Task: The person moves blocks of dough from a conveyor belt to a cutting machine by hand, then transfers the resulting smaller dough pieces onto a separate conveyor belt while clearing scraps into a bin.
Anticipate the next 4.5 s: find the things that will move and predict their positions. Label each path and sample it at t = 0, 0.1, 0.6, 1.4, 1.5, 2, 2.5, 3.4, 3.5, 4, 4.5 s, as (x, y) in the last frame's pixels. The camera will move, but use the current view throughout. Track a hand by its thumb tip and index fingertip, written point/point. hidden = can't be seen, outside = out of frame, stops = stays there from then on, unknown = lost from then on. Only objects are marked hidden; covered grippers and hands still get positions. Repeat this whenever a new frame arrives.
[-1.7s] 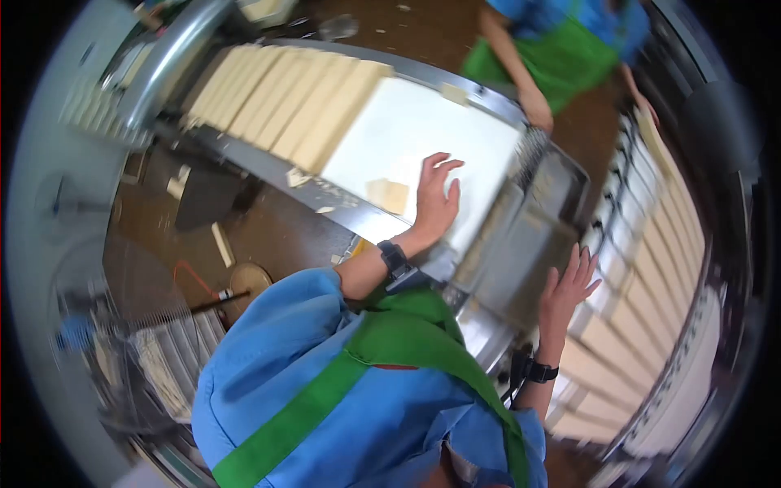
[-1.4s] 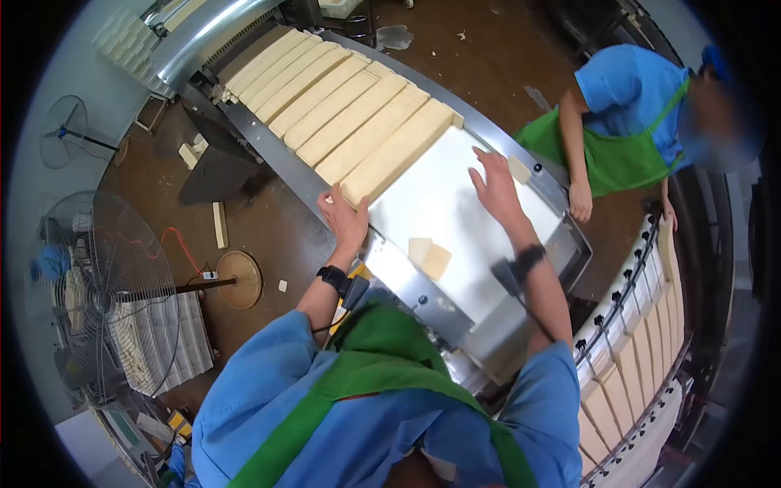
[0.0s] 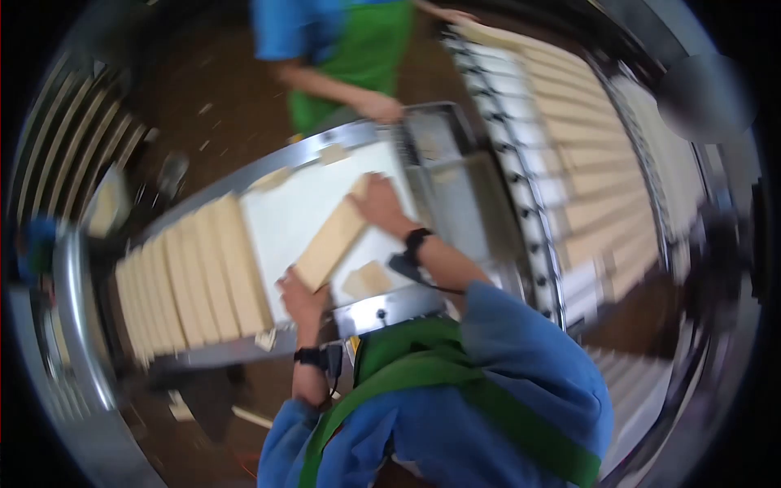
long dough block: (332, 240) (343, 237) (586, 278) (601, 285) (601, 285) (624, 282) (622, 281) (613, 280) stops
small dough scrap: hidden hidden hidden hidden hidden (583, 299) (507, 247) hidden hidden hidden hidden
left hand: (324, 287)/(292, 267) (329, 286)/(301, 266) (550, 306)/(562, 270) (582, 301)/(584, 275) (585, 296)/(588, 271) (576, 292)/(596, 274) (501, 245)/(504, 223) (485, 277)/(482, 258) (486, 279)/(481, 260) (487, 288)/(482, 267) (482, 289)/(480, 270)
right hand: (348, 199)/(368, 180) (362, 202)/(383, 183) (617, 256)/(620, 257) (607, 263)/(621, 261) (599, 270)/(614, 265) (575, 299)/(589, 278) (571, 300)/(574, 290) (568, 293)/(569, 284) (570, 293)/(570, 283) (568, 293)/(567, 283) (566, 292)/(571, 268)

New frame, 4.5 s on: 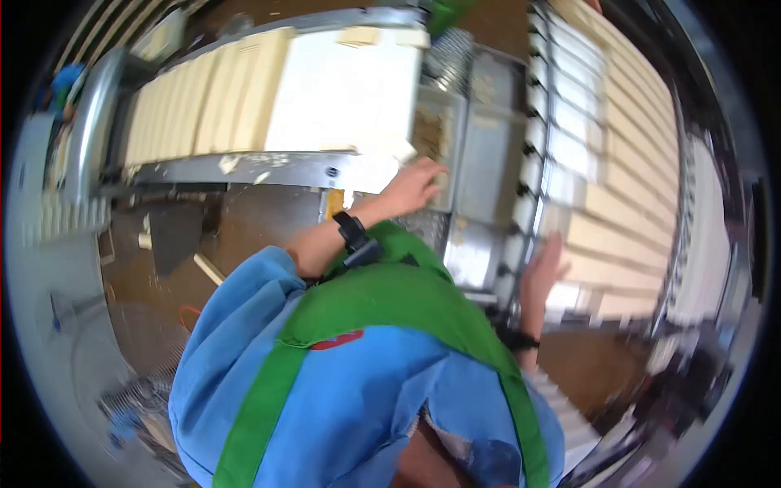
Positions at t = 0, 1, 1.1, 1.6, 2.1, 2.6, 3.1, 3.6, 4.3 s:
long dough block: (262, 91) (231, 85) (231, 82) (248, 79) (313, 74) (573, 228) (569, 313) stops
left hand: (439, 189)/(446, 170) (264, 131)/(235, 129) (264, 131)/(236, 129) (274, 131)/(245, 123) (303, 130)/(281, 104) (479, 203)/(511, 171) (522, 312)/(539, 283) (535, 302)/(547, 274) (533, 306)/(544, 279)
right hand: (536, 259)/(553, 235) (272, 45)/(277, 31) (272, 46)/(277, 31) (287, 44)/(297, 28) (360, 53)/(385, 47) (599, 248)/(608, 261) (592, 288)/(591, 301) (596, 296)/(603, 302) (600, 292)/(603, 299)

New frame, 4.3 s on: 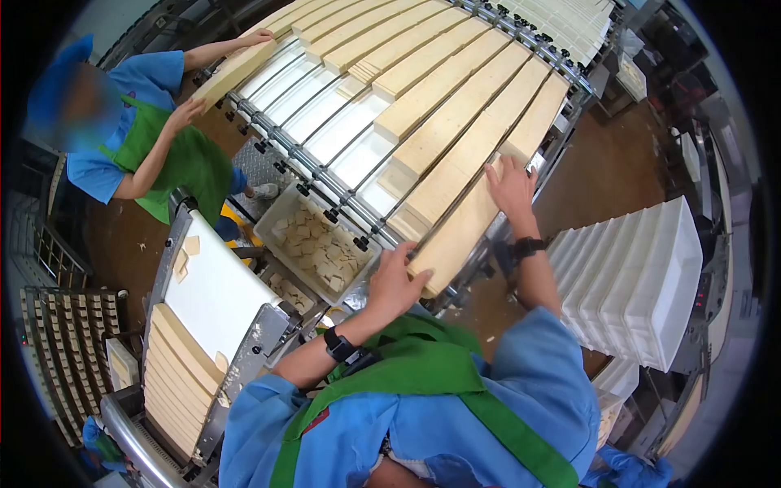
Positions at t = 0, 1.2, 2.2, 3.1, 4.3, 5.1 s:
long dough block: (461, 232) (511, 177) stops
long dough block: (181, 362) (181, 362) (181, 362) (186, 341) (295, 120) (313, 111)
left hand: (428, 274)/(413, 245) (331, 253)/(315, 229) (210, 383)/(203, 395) (210, 368)/(196, 378) (271, 154)/(245, 127) (284, 123)/(257, 113)
right hand: (488, 165)/(503, 160) (435, 258)/(434, 223) (172, 347)/(157, 342) (168, 313)/(163, 298) (321, 78)/(342, 71) (332, 85)/(348, 65)

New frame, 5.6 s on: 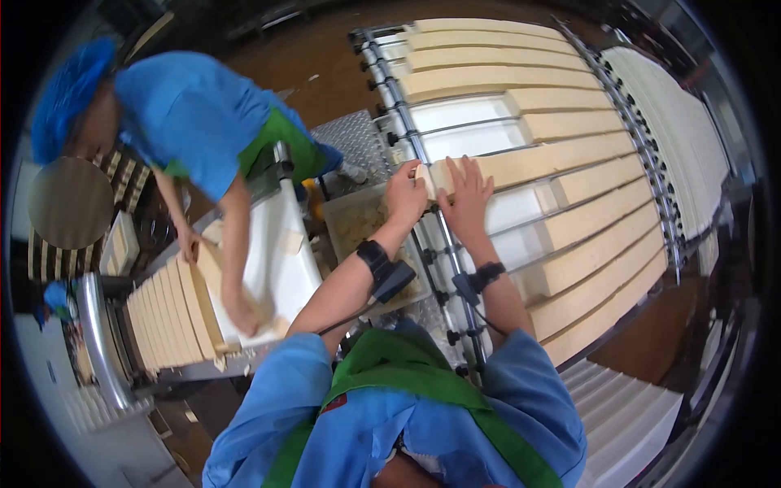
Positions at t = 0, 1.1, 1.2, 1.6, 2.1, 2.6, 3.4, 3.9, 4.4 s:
long dough block: (486, 173) (507, 171) stops
long dough block: (198, 307) (198, 307) (198, 307) (198, 307) (200, 309) (206, 302) (313, 267) (493, 214) (505, 210)
left hand: (419, 177)/(417, 162) (349, 307)/(344, 288) (338, 309)/(333, 292) (235, 344)/(220, 342) (222, 343)/(203, 347) (226, 339)/(203, 338) (282, 307)/(261, 281) (454, 248)/(449, 202) (478, 239)/(471, 191)
right hand: (441, 192)/(448, 161) (436, 186)/(430, 176) (440, 186)/(433, 171) (339, 197)/(334, 172) (193, 265)/(187, 251) (197, 263)/(194, 245) (351, 233)/(374, 215) (537, 180)/(551, 181) (536, 186)/(561, 177)

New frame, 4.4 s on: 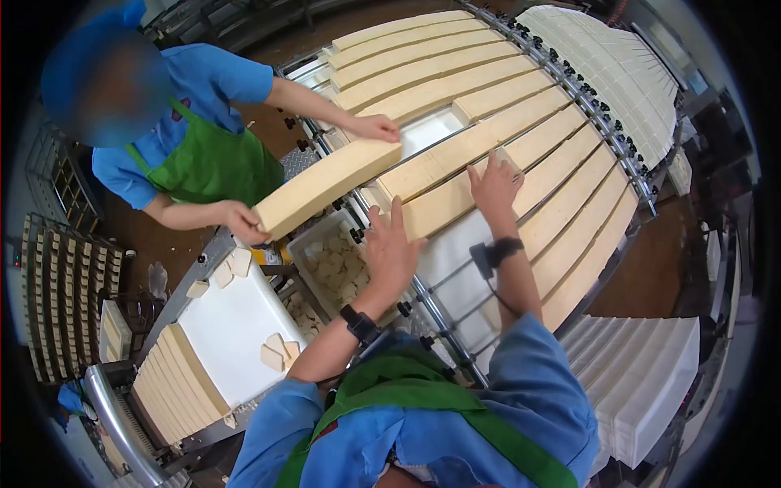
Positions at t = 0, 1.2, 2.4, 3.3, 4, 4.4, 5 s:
long dough block: (442, 205) (464, 196) stops
long dough block: (195, 370) (195, 370) (233, 340) (445, 254) (473, 240) stops
left hand: (418, 242)/(396, 199) (223, 403)/(210, 415) (244, 386)/(218, 374) (417, 309)/(397, 269) (410, 274)/(419, 243) (353, 290)/(340, 260) (332, 330)/(316, 309)
right hand: (469, 171)/(493, 154) (201, 345)/(187, 333) (227, 297)/(234, 274) (484, 207)/(500, 206) (422, 281)/(433, 250) (424, 280)/(410, 265) (416, 277)/(406, 265)

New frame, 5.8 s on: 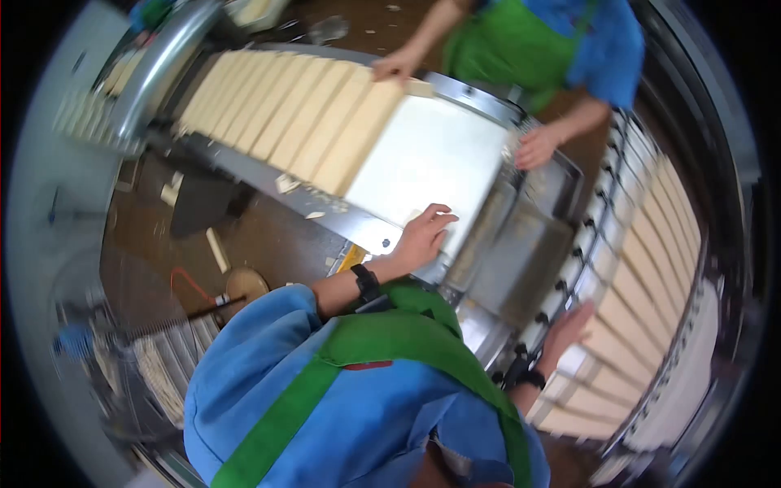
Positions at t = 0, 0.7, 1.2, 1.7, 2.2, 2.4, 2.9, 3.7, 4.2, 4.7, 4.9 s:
long dough block: (332, 122) (332, 129) (339, 126) (383, 141) (436, 171) (529, 246) (559, 357) (576, 365) (583, 366) stops
small dough scrap: hidden hidden hidden hidden hidden hidden hidden (564, 358) (551, 307) hidden hidden
left hand: (443, 233)/(455, 220) (320, 170)/(295, 157) (325, 170)/(298, 155) (343, 175)/(322, 146) (383, 189)/(375, 153) (464, 233)/(485, 200) (545, 372)/(573, 346) (564, 356)/(586, 340) (540, 305)/(566, 293) (475, 252)/(486, 232) (411, 212)/(408, 190)
right hand: (570, 312)/(588, 300) (352, 89)/(356, 74) (359, 82)/(370, 70) (415, 105)/(439, 102) (482, 165)/(508, 167) (583, 271)/(597, 279) (601, 360)/(595, 369) (565, 361)/(585, 358) (551, 356)/(563, 342) (551, 355)/(557, 339) (550, 308)/(555, 290)

